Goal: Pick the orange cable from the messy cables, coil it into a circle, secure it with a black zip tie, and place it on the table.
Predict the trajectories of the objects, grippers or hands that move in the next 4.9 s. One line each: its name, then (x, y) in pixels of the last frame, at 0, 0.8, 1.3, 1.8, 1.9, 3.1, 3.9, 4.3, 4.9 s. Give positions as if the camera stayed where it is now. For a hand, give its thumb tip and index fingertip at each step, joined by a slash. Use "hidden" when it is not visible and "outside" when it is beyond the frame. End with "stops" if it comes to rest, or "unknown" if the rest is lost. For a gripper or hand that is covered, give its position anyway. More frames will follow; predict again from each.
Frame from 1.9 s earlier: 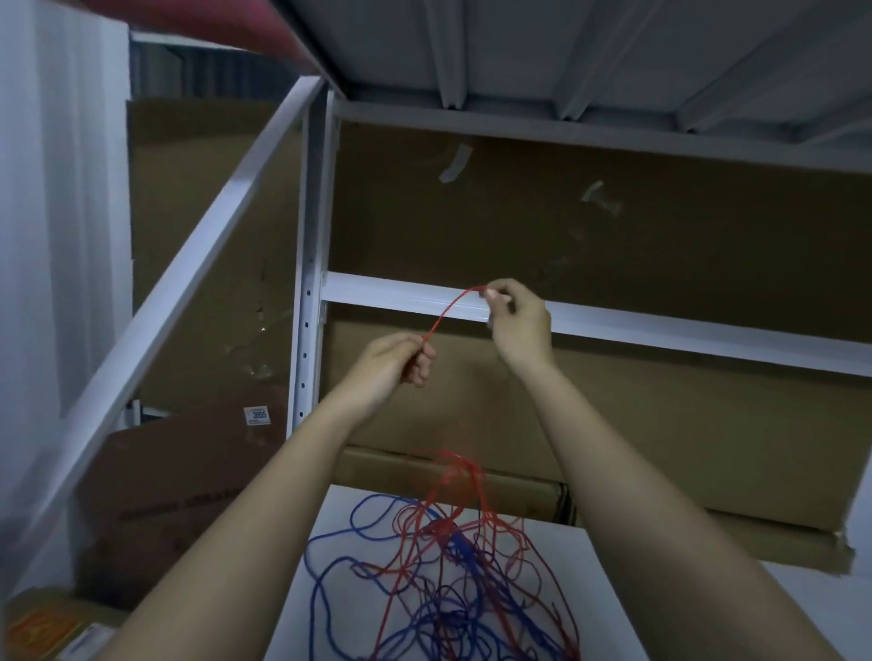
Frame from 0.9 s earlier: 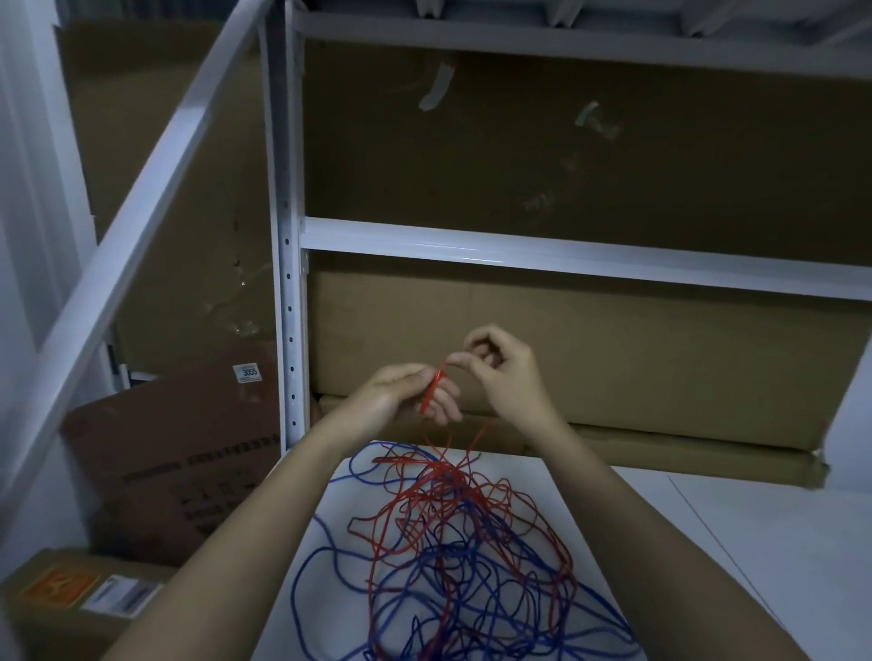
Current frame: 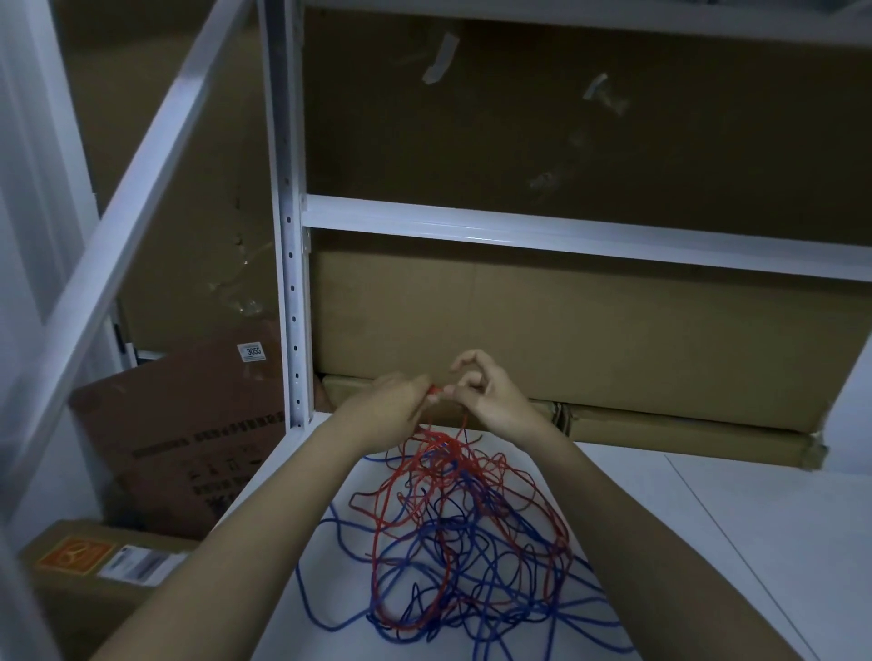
orange cable: (432, 393) (431, 240) (432, 153) (437, 202) (396, 244) (426, 376) (433, 423) (402, 343) (408, 281)
left hand: (428, 397)/(420, 405) (404, 224)/(406, 247) (379, 192)/(390, 228) (381, 217)/(399, 245) (375, 225)/(386, 242) (431, 362)/(459, 371) (433, 407)/(436, 444) (387, 331)/(405, 356) (388, 280)/(413, 301)
right hand: (446, 386)/(452, 376) (467, 261)/(464, 263) (466, 220)/(457, 234) (501, 232)/(483, 258) (498, 256)/(484, 284) (452, 343)/(453, 344) (444, 403)/(457, 400) (429, 428)/(427, 444) (520, 231)/(513, 230)

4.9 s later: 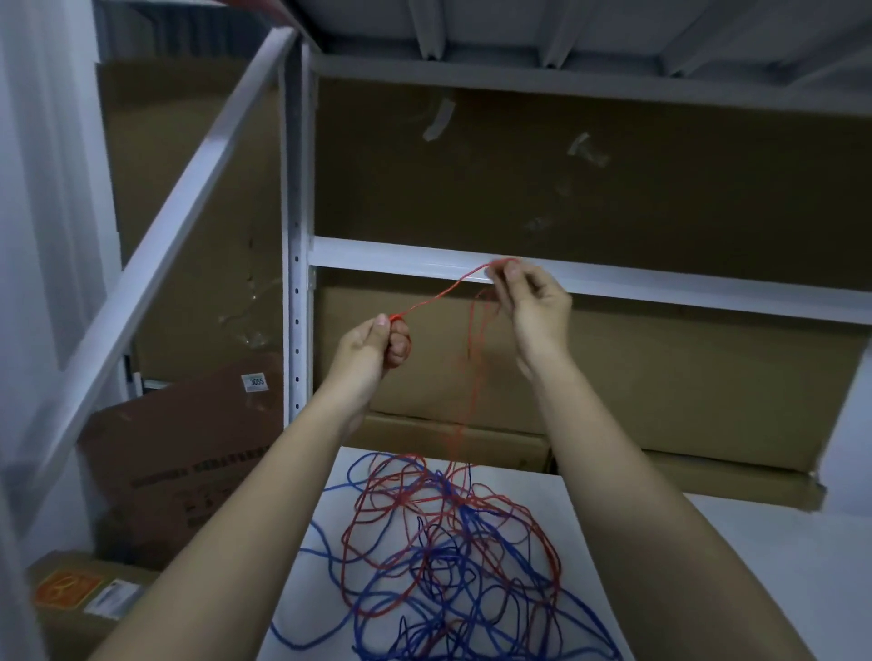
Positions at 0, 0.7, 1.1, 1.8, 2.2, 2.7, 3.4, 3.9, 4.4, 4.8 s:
orange cable: (402, 318) (403, 370) (459, 444) (360, 358) (416, 349) (409, 327) (406, 342) (435, 420) (412, 383) (443, 431)
left hand: (384, 316)/(406, 336) (401, 356)/(421, 353) (457, 448)/(447, 469) (351, 343)/(363, 370) (404, 330)/(415, 358) (394, 315)/(405, 342) (400, 328)/(425, 324) (430, 404)/(436, 440) (417, 388)/(428, 387) (457, 433)/(439, 449)
right hand: (506, 273)/(498, 272) (421, 468)/(428, 473) (472, 441)/(463, 427) (547, 496)/(544, 502) (465, 399)/(460, 385) (461, 343)/(456, 346) (426, 418)/(413, 422) (447, 388)/(440, 395) (427, 464)/(415, 470) (463, 435)/(454, 437)

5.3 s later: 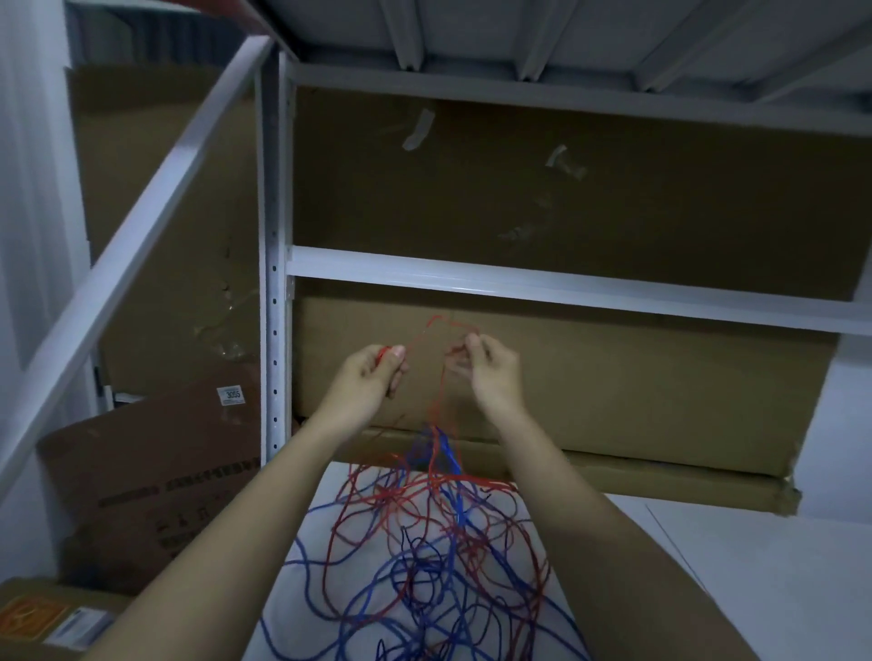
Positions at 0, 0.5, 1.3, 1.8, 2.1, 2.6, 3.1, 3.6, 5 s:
orange cable: (388, 353) (386, 332) (420, 385) (431, 422) (455, 433) (428, 420) (438, 441) (406, 411) (438, 510)
left hand: (399, 346)/(407, 369) (392, 329)/(407, 343) (421, 356)/(444, 372) (434, 420)/(434, 441) (458, 424)/(460, 452) (436, 424)/(448, 436) (433, 416)/(442, 451) (406, 396)/(427, 401) (442, 484)/(444, 520)
right hand: (471, 339)/(458, 346) (493, 283)/(475, 296) (432, 437)/(442, 462) (466, 437)/(468, 441) (469, 408)/(460, 417) (428, 471)/(427, 468) (460, 428)/(447, 423) (443, 498)/(437, 494) (444, 489)/(445, 493)

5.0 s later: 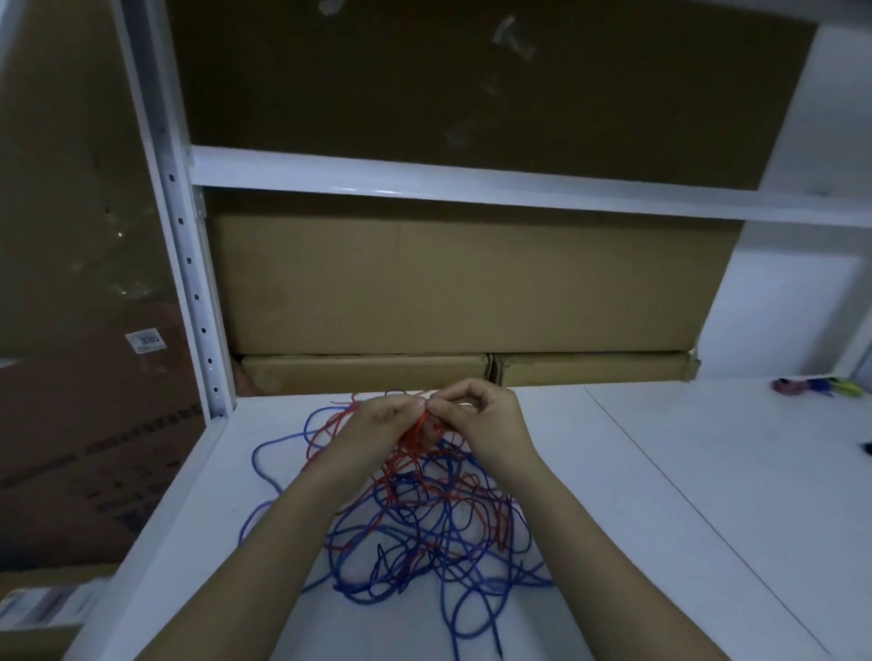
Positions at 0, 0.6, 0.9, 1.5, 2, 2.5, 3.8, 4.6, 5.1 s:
orange cable: (426, 424) (508, 466) (641, 483) outside outside outside outside outside outside
left hand: (426, 399)/(434, 432) (503, 427)/(517, 451) (659, 470)/(638, 468) outside outside outside outside outside outside
right hand: (429, 403)/(432, 407) (517, 442)/(519, 444) (645, 461)/(650, 459) outside outside outside outside outside outside

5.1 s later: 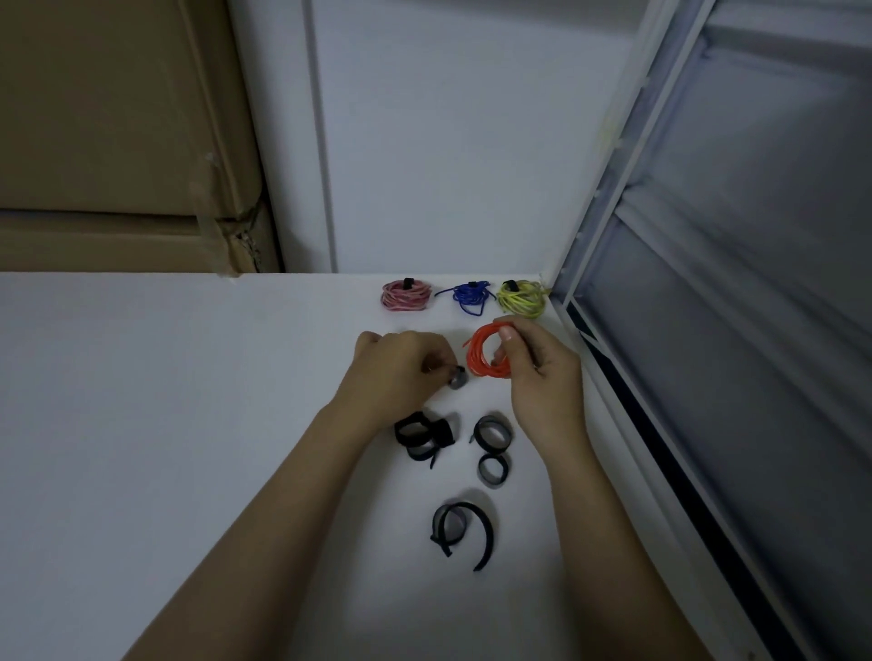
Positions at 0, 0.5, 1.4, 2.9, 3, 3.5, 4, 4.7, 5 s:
orange cable: (489, 350) (476, 361) (468, 365) (463, 366) (457, 371) (437, 382) (437, 380) (448, 367) (453, 365)
black strap tie: (456, 377) (447, 336) (442, 336) (438, 343) (437, 344) (424, 324) (420, 329) (440, 320) (450, 322)
left hand: (451, 363)/(453, 371) (445, 336)/(443, 333) (453, 337)/(451, 336) (423, 340)/(455, 341) (422, 340)/(444, 332) (413, 304)/(402, 302) (398, 307)/(419, 307) (442, 324)/(454, 298) (449, 338)/(459, 299)
right hand: (509, 328)/(493, 325) (485, 337)/(469, 330) (476, 341)/(463, 329) (473, 344)/(457, 331) (466, 349)/(448, 336) (445, 359)/(425, 349) (446, 357)/(428, 344) (463, 346)/(449, 327) (474, 337)/(465, 309)

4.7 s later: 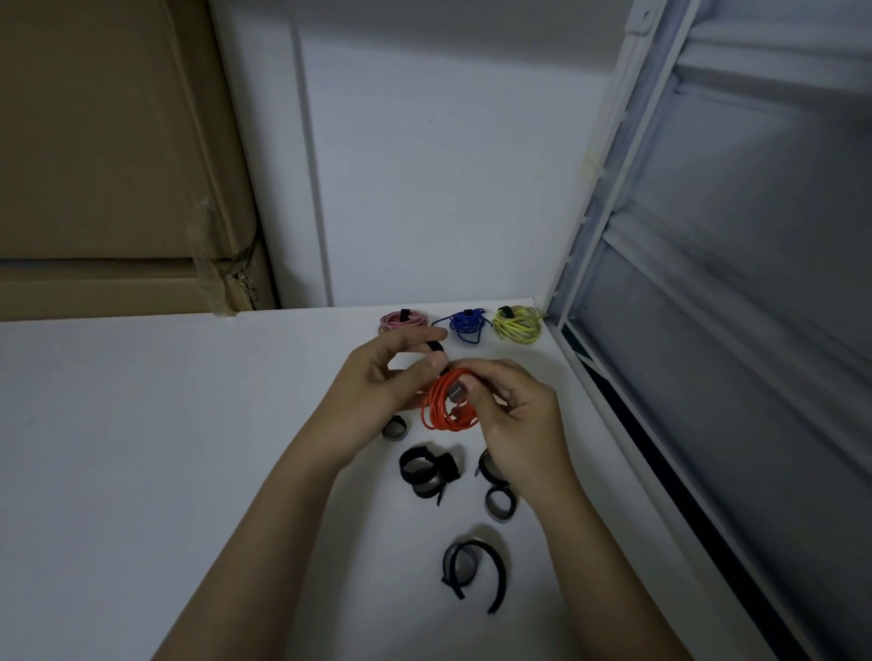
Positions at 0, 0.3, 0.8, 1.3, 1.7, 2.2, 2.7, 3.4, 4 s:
black strap tie: (440, 356) (450, 358) (451, 359) (449, 351) (450, 365) (439, 364) (455, 369) (460, 390) (457, 373)
left hand: (442, 360)/(452, 332) (450, 374)/(457, 334) (447, 386)/(462, 340) (450, 381)/(465, 325) (451, 387)/(464, 329) (436, 363)/(454, 338) (455, 384)/(478, 347) (457, 389)/(463, 336) (452, 384)/(459, 372)
right hand: (463, 379)/(449, 362) (473, 369)/(463, 343) (460, 373)/(456, 357) (467, 378)/(453, 352) (467, 387)/(454, 359) (448, 392)/(439, 382) (452, 389)/(464, 386) (470, 390)/(467, 370) (466, 389)/(467, 364)

